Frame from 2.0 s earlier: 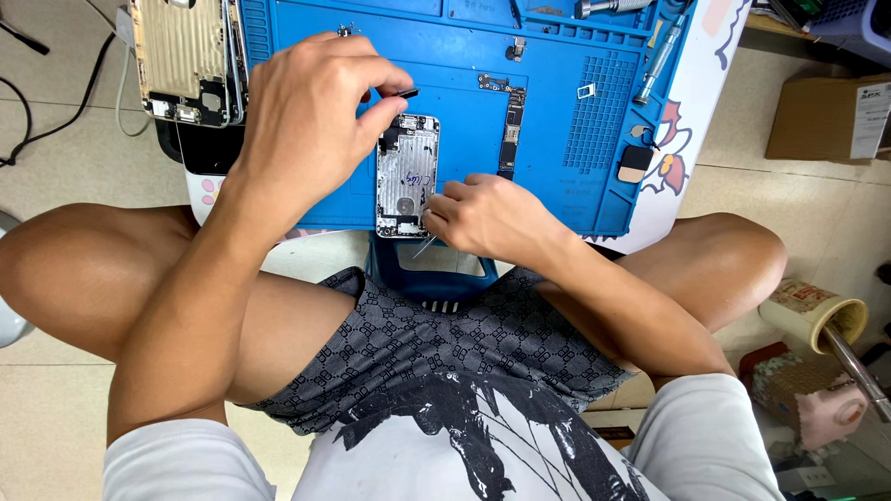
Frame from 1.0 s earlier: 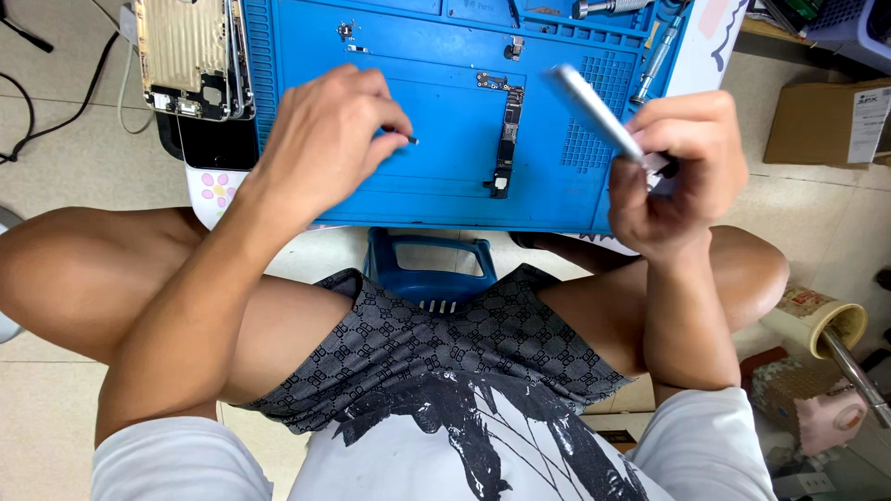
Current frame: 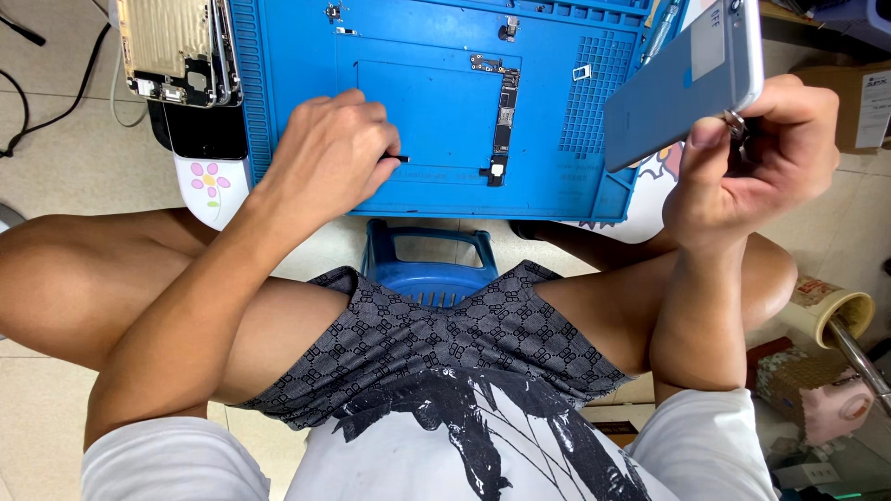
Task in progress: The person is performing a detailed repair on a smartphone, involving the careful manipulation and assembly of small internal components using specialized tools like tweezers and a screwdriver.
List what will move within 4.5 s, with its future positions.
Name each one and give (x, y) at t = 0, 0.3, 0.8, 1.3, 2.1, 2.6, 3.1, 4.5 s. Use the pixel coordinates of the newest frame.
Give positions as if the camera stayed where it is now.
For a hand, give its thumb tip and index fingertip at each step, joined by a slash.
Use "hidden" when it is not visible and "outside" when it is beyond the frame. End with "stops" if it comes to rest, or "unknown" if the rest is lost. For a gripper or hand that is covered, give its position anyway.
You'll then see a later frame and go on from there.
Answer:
silver phone back housing: (682, 84) (630, 86) (582, 89) (582, 88) (478, 149) hidden hidden hidden
metal tweezers: (737, 131) (686, 134) (633, 131) (628, 132) (542, 107) (732, 49) (531, 256) hidden
left hand: (397, 163)/(387, 155) (399, 163)/(385, 157) (392, 164)/(377, 161) (378, 157)/(371, 160) (451, 146)/(488, 102) (452, 130)/(464, 106) (406, 72)/(421, 65) (398, 31)/(415, 26)
right hand: (715, 122)/(731, 108) (661, 116)/(684, 114) (605, 128)/(634, 119) (601, 129)/(629, 122) (517, 130)/(525, 101) (691, 56)/(666, 51) (492, 271)/(548, 260) (401, 222)/(404, 221)

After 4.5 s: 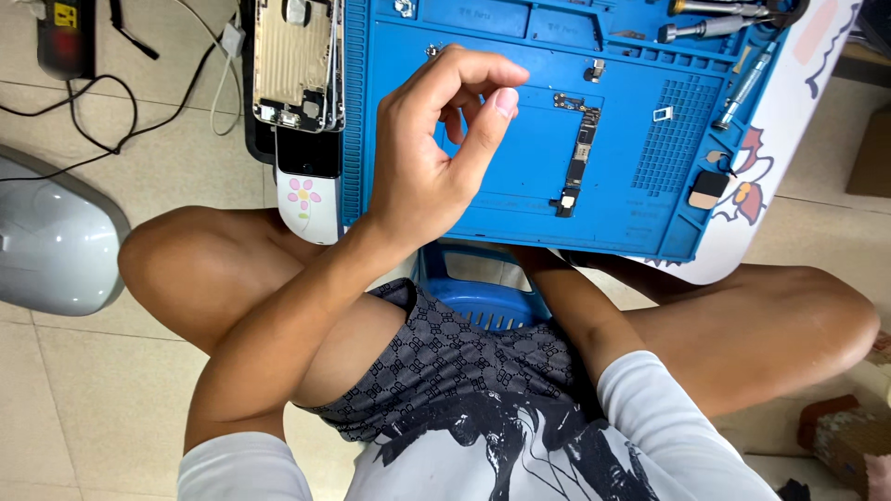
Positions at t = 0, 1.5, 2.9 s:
silver phone back housing: hidden (506, 139) (550, 151)
metal tweezers: hidden (684, 195) (668, 167)
left hand: (506, 93)/(521, 88) (477, 117)/(556, 96) (563, 146)/(560, 139)
right hand: (449, 239)/(452, 239) (653, 175)/(628, 166) (643, 166)/(646, 163)

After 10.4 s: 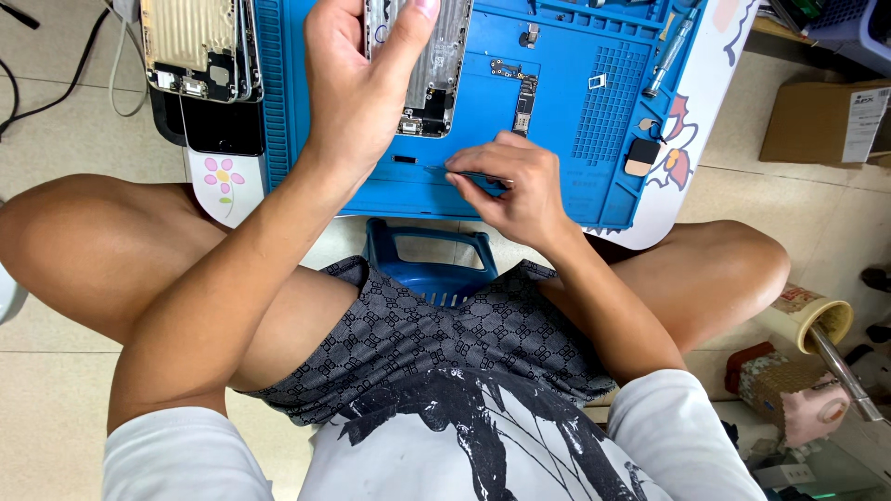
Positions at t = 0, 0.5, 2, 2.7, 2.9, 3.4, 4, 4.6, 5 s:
left hand: outside outside (421, 4)/outside (423, 5)/(425, 19) (423, 5)/(431, 5) (424, 4)/(422, 26) (426, 8)/(423, 24) (426, 8)/(429, 19) (429, 10)/(419, 44)

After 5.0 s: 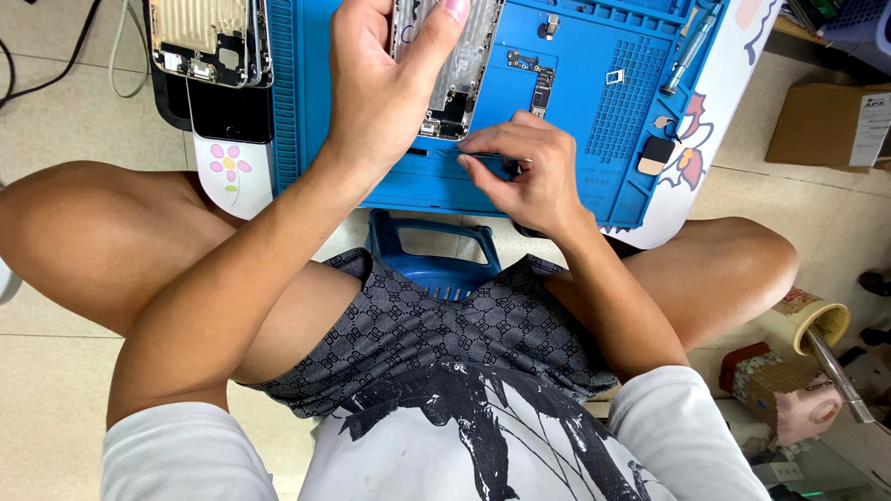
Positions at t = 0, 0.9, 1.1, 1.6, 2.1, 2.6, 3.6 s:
metal tweezers: (487, 156) (486, 158) (485, 158) (485, 158) (484, 157) (482, 158) (535, 110)
right hand: (460, 153)/(461, 155) (456, 157)/(457, 158) (456, 158)/(457, 159) (456, 157)/(457, 157) (455, 156)/(456, 157) (453, 158)/(454, 158) (500, 97)/(502, 91)

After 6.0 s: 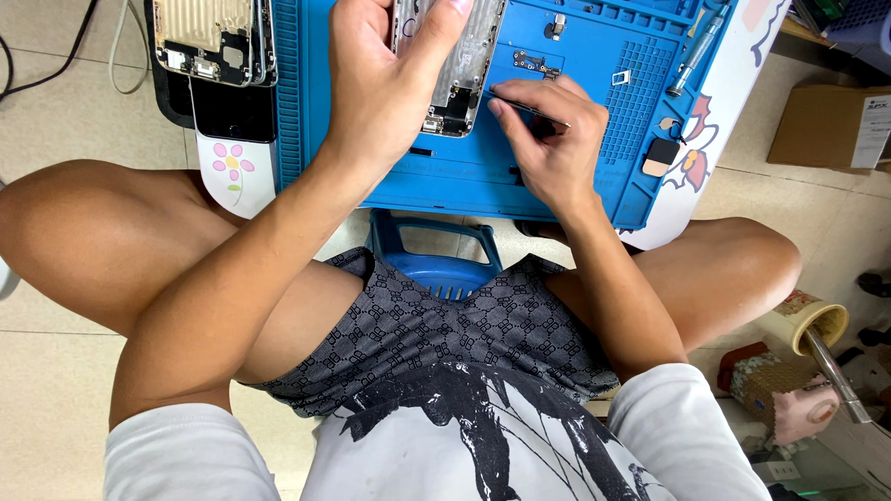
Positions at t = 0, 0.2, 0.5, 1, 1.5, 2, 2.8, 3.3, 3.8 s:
metal tweezers: (528, 110) (503, 131) (452, 164) stops
right hand: (493, 98)/(493, 98) (468, 121)/(469, 121) (420, 156)/(420, 148) (425, 158)/(424, 158) stops

